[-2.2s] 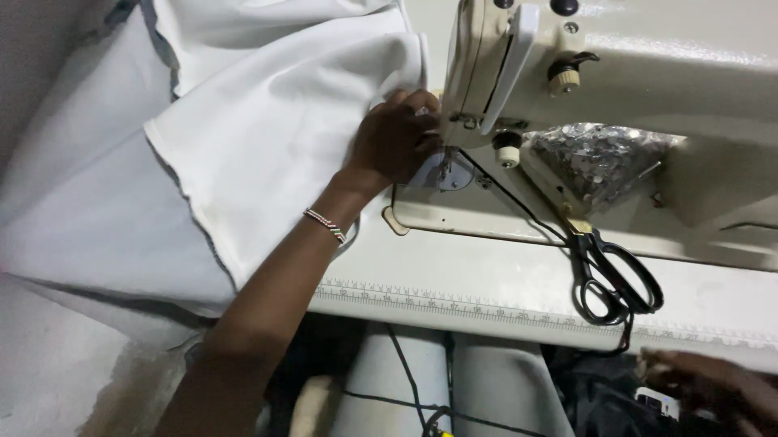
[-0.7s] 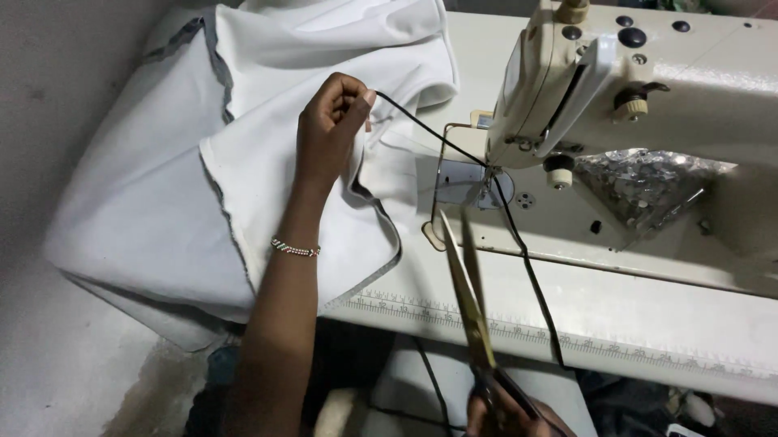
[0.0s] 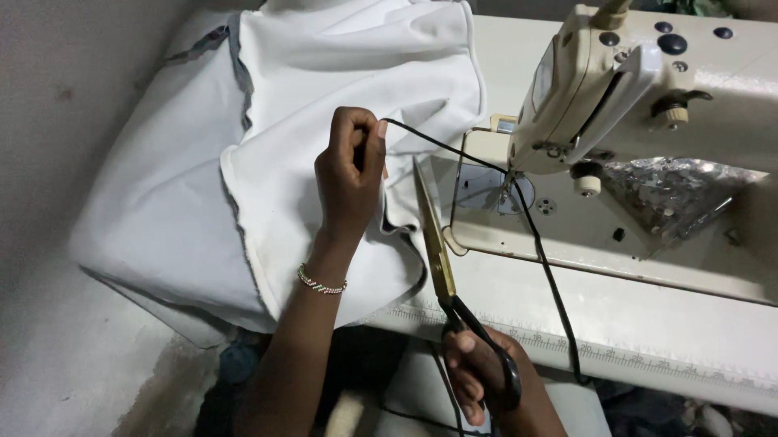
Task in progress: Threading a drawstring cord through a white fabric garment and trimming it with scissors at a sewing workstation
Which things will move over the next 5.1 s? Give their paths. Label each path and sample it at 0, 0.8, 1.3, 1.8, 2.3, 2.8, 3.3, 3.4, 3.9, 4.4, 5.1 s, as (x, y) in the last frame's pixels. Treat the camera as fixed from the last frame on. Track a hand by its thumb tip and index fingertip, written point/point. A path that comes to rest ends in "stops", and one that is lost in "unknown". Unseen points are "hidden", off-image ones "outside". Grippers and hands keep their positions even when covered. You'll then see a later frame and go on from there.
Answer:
black-handled tailor scissors: (447, 297) (497, 360) (511, 319) (591, 352) (639, 263) (610, 238) (557, 245) stops
black drawstring cord: (515, 187) (534, 202) (556, 255) (567, 299) (552, 320) (316, 394) outside outside outside outside outside
white fabric garment: (292, 170) (316, 177) (309, 213) stops
left hand: (380, 125)/(373, 139) (421, 299)/(426, 293) (420, 342)/(425, 323) (494, 353)/(492, 336) (556, 345)/(546, 346) (249, 434)/(252, 432) outside outside outside outside outside
right hand: (447, 332)/(448, 360) (553, 417)/(501, 388) (592, 365)/(522, 405) (589, 417)/(576, 406) (638, 325)/(635, 306) (640, 271)/(620, 245) (644, 244)/(636, 238) (640, 235)/(636, 224) (601, 187)/(601, 186) (716, 316)/(714, 311) (735, 252)/(739, 247)

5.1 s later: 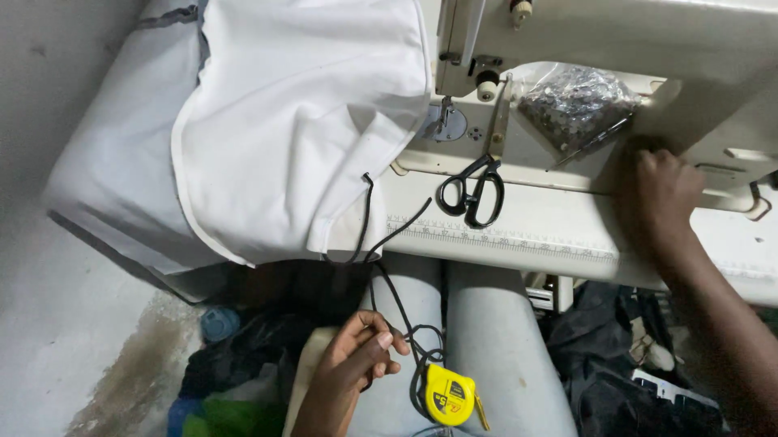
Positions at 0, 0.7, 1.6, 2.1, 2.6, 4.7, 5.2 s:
black drawstring cord: (401, 328) (416, 341) outside (422, 353) outside outside (413, 357)
left hand: (391, 333)/(388, 336) (490, 379)/(488, 373) (28, 392)/(54, 358) (20, 332)/outside (115, 351)/(161, 326) (30, 378)/(58, 334) (218, 338)/(261, 319)
right hand: (639, 170)/(643, 166) (558, 379)/(560, 332) unknown

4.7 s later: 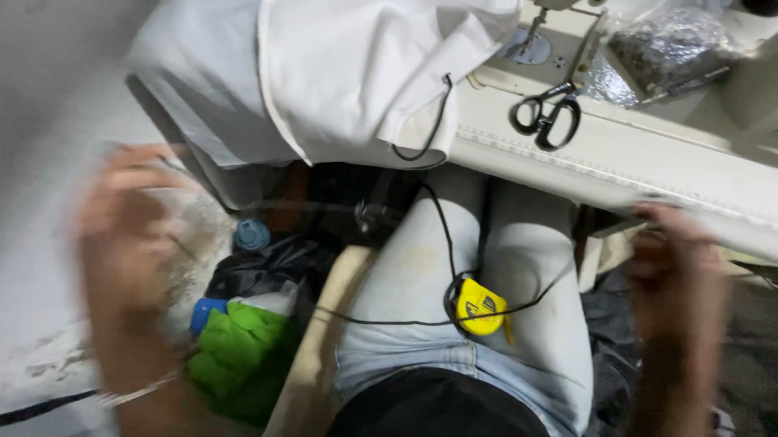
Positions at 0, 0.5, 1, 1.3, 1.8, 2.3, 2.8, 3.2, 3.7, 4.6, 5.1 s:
black drawstring cord: (425, 323) (478, 261) (531, 247) (538, 246) (457, 270) (213, 205) (504, 340) (521, 323) (443, 221) (431, 283) (373, 214)
yellow tape measure: (479, 308) (479, 308) (479, 308) (479, 308) (479, 308) (479, 308) (479, 308) (479, 308) (479, 308) (483, 303) (478, 332)
left hand: (128, 200)/(149, 173) (307, 194)/(338, 197) (171, 171)/(190, 182) (172, 175)/(183, 170) (456, 293)/(492, 228) (80, 233)/(68, 212) (497, 362)/(494, 352) (422, 371)/(443, 334) (415, 247)/(432, 262) (416, 234)/(437, 242) (364, 206)/(375, 182)
right hand: (662, 227)/(650, 217) (595, 241)/(585, 247) (758, 244)/(744, 252) (662, 186)/(631, 183) (471, 276)/(447, 303) (615, 303)/(577, 324) (520, 347)/(511, 350) (594, 318)/(564, 308) (492, 276)/(484, 267) (467, 312)/(484, 272) (470, 354)/(471, 304)

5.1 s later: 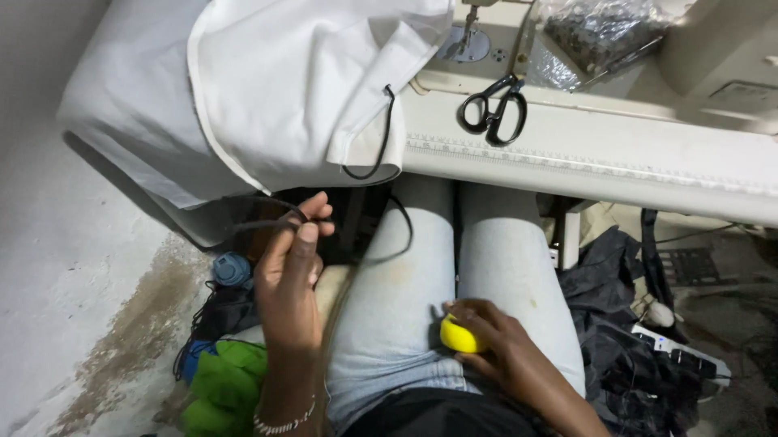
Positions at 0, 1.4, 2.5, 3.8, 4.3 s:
black drawstring cord: (328, 237) (433, 267) (489, 272) (483, 282) (483, 279)
yellow tape measure: (459, 334) (491, 336) stops
left hand: (315, 231)/(326, 203) (476, 286)/(485, 276) (489, 297)/(468, 265) (475, 271)/(461, 270) (453, 274)/(461, 268)
right hand: (456, 357)/(449, 306) (474, 274)/(478, 263) (493, 280)/(482, 278) (505, 292)/(488, 297) (524, 291)/(509, 289)

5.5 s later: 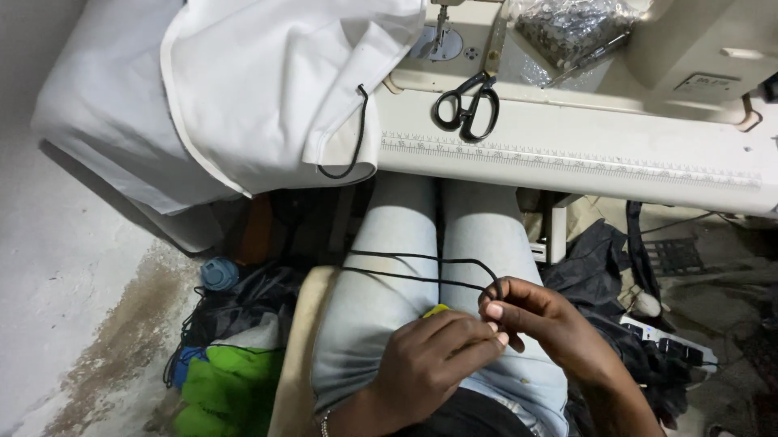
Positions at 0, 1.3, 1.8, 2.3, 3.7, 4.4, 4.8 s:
black drawstring cord: (477, 273) (480, 272) (488, 276) (494, 295) (483, 304) (475, 322) (480, 314)
left hand: (502, 340)/(503, 343) (476, 329)/(465, 326) (489, 324)/(475, 331) (505, 328)/(495, 321) (471, 291)/(477, 293) (475, 313)/(477, 302) (476, 302)/(482, 300)
right hand: (488, 307)/(488, 316) (487, 299)/(487, 307) (491, 310)/(484, 309) (511, 313)/(517, 321) (504, 306)/(495, 303) (490, 332)/(479, 329) (494, 315)/(487, 314)

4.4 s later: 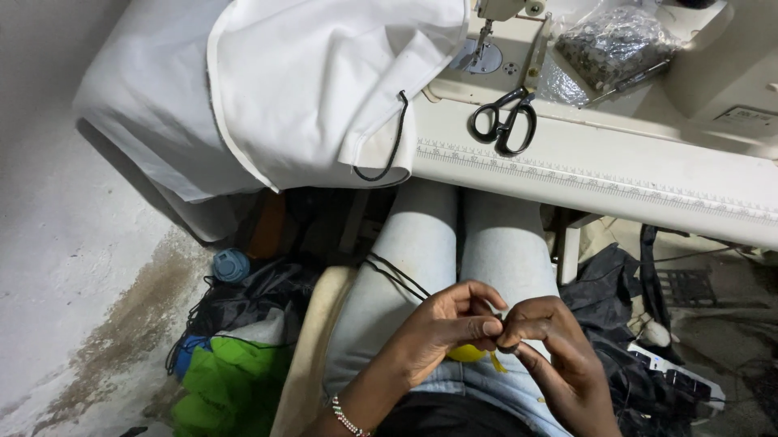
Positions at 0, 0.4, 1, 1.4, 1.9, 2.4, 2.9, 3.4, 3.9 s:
black drawstring cord: (498, 334) (504, 326) (496, 305) (502, 305) (493, 302) (482, 308) (475, 300) (478, 297) (484, 305)
left hand: (499, 325)/(500, 314) (501, 313)/(506, 312) (497, 314)/(499, 299) (495, 312)/(498, 299) (487, 303)/(491, 296) (474, 309)/(480, 307) (467, 301)/(476, 295) (475, 307)/(473, 299) (474, 313)/(476, 304)
right hand: (515, 345)/(503, 342) (519, 328)/(511, 327) (507, 314)/(515, 314) (507, 313)/(510, 304) (504, 306)/(500, 301) (487, 314)/(486, 304) (484, 304)/(485, 300) (482, 308)/(485, 309) (503, 306)/(499, 309)

